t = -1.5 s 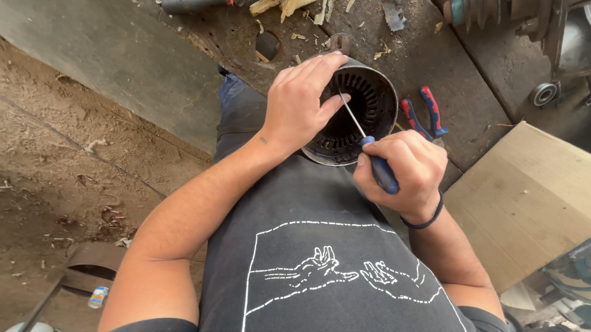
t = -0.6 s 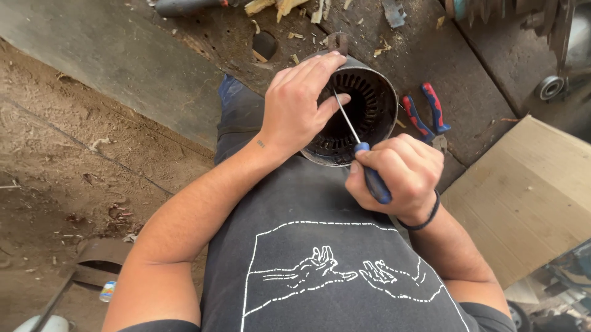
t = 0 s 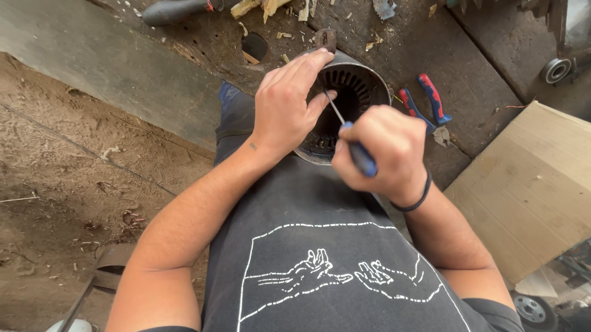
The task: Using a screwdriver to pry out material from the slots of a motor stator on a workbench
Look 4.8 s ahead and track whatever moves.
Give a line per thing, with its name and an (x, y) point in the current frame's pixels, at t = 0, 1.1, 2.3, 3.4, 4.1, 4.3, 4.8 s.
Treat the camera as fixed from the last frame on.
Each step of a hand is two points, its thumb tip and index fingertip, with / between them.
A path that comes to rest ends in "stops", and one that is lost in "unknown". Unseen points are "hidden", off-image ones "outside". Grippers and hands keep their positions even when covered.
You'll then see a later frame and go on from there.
cylindrical metal motor stator: (340, 107) (354, 111) (370, 119) (385, 121) (386, 122) (386, 124) (379, 118)
blue-handled screwdriver: (347, 128) (432, 197) (414, 176) (416, 171) (424, 187) (416, 174) (401, 153)
left hand: (332, 94)/(331, 56) (346, 45)/(358, 34) (337, 90)/(345, 76) (358, 100)/(366, 88) (361, 93)/(370, 82) (364, 95)/(371, 85) (353, 73)/(365, 64)
right hand: (343, 136)/(349, 140) (445, 198)/(436, 206) (419, 187)/(420, 178) (419, 188)/(418, 172) (425, 208)/(427, 188) (413, 192)/(417, 174) (403, 170)/(401, 169)

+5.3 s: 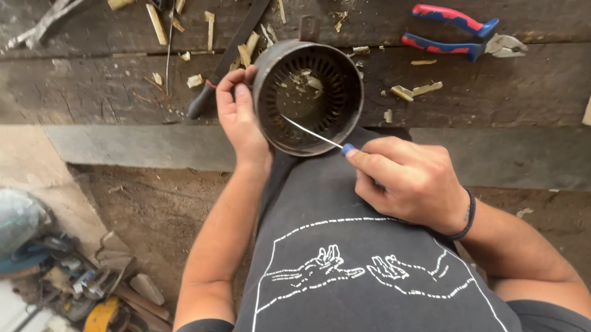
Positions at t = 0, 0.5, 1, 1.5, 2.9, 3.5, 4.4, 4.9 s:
blue-handled screwdriver: (348, 149) (349, 151) (348, 148) (345, 150) (355, 158) (333, 140) (352, 144) (336, 137)
left hand: (244, 87)/(244, 73) (258, 82)/(248, 58) (260, 81)/(249, 56) (262, 84)/(251, 59) (244, 73)/(235, 49) (247, 85)/(239, 63) (264, 86)/(255, 61) (268, 92)/(260, 68)
right hand: (365, 160)/(351, 156) (367, 165)/(351, 158) (360, 164)/(350, 158) (355, 164)/(346, 163) (365, 173)/(357, 170) (355, 150)/(333, 142) (376, 153)/(353, 147) (354, 151)/(336, 135)

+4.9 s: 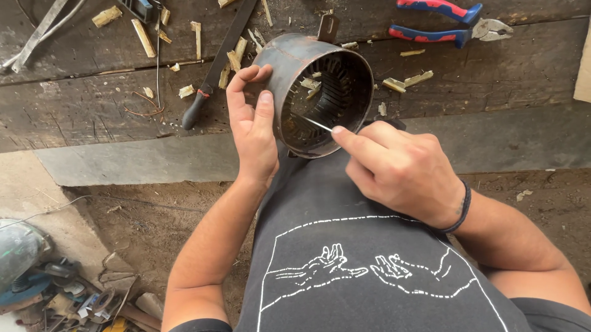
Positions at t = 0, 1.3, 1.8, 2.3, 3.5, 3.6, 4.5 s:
cylindrical metal motor stator: (314, 94) (320, 95) (298, 87) (293, 87) (307, 87) stops
blue-handled screwdriver: (338, 133) (399, 156) (404, 166) (364, 98) (354, 138) (359, 136) (353, 136)
left hand: (266, 94)/(255, 72) (270, 83)/(271, 67) (241, 73)/(236, 45) (258, 96)/(246, 49) (263, 92)/(277, 63) (267, 92)/(280, 65) (271, 87)/(286, 65)
right hand: (357, 146)/(338, 131) (415, 168)/(406, 154) (423, 200)/(437, 170) (384, 98)/(385, 90) (366, 151)/(370, 143) (372, 148)/(378, 139) (366, 147)/(371, 141)

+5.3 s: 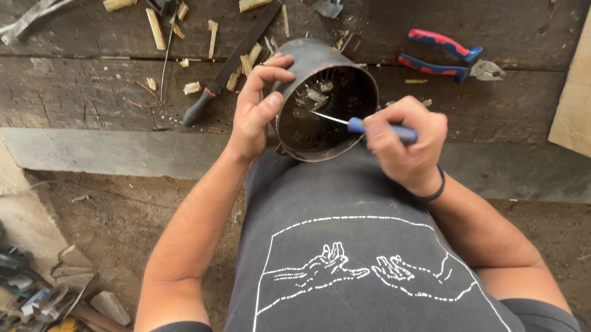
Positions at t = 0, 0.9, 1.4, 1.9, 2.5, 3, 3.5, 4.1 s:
cylindrical metal motor stator: (323, 98) (329, 100) (334, 105) (311, 101) (306, 100) (300, 100) (298, 97) (298, 96)
blue-handled screwdriver: (356, 125) (354, 164) (334, 130) (366, 155) (293, 170) (301, 164) (319, 162) (321, 157)
left hand: (280, 98)/(290, 78) (297, 96)/(311, 78) (309, 97)/(322, 83) (256, 82)/(266, 71) (292, 149)/(293, 133) (283, 140)/(295, 134) (287, 139)/(296, 129) (289, 136)/(294, 128)
right hand: (375, 117)/(372, 130) (354, 180)/(366, 177) (332, 139)/(339, 139) (366, 173)/(389, 160) (288, 177)/(296, 178) (296, 175)/(307, 170) (322, 179)/(328, 159) (323, 172)/(327, 156)

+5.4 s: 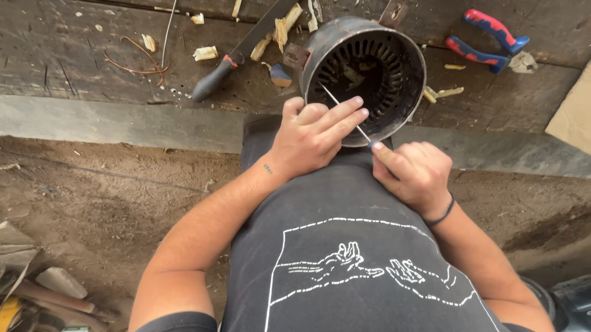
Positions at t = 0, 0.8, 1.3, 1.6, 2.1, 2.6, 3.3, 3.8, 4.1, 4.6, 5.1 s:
blue-handled screwdriver: (373, 144) (353, 116) (387, 128) (387, 127) (387, 123) (387, 118) (383, 118) (372, 137) (367, 141) (347, 113) (378, 129)
left hand: (337, 127)/(366, 109) (337, 118)/(349, 100) (319, 111)/(316, 82) (334, 105)/(320, 53) (341, 96)/(326, 49) (339, 96)/(327, 50) (339, 96)/(326, 52) (341, 96)/(326, 51) (339, 98)/(325, 51) stops
right hand: (375, 162)/(379, 148) (355, 109)/(374, 128) (383, 130)/(397, 133) (385, 135)/(399, 133) (387, 128)/(400, 129) (388, 121)/(402, 120) (383, 123)/(399, 124) (368, 142)/(389, 148) (363, 145)/(380, 155) (342, 117)/(362, 132) (377, 131)/(392, 139)

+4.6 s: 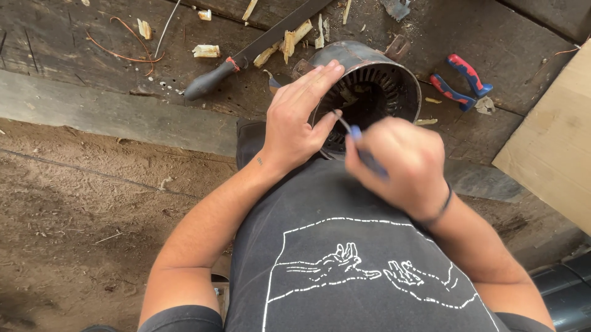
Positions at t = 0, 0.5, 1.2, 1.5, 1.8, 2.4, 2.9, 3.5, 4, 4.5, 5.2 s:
cylindrical metal motor stator: (364, 100) (363, 100) (363, 99) (368, 101) (372, 105) (375, 109) (384, 114) (466, 139) (491, 143) (464, 136) (484, 140)
blue-handled screwdriver: (356, 134) (384, 152) (340, 116) (421, 135) (407, 128) (393, 155) (404, 181) (483, 204) (509, 202) (489, 178) (471, 170)
left hand: (333, 114)/(338, 70) (337, 115)/(339, 70) (336, 110)/(340, 68) (331, 112)/(334, 67) (331, 84)/(329, 44) (339, 86)/(334, 49) (353, 93)/(337, 45) (464, 155)/(456, 120) (487, 153)/(471, 130) (454, 143)/(445, 130) (478, 156)/(464, 142)
right hand: (351, 137)/(369, 153) (384, 154)/(397, 164) (338, 117)/(345, 121) (436, 130)/(450, 137) (422, 125)/(430, 131) (393, 155)/(406, 163) (400, 186)/(412, 192) (481, 215)/(485, 213) (512, 213)/(509, 207) (489, 185)/(495, 180) (474, 173)/(476, 170)

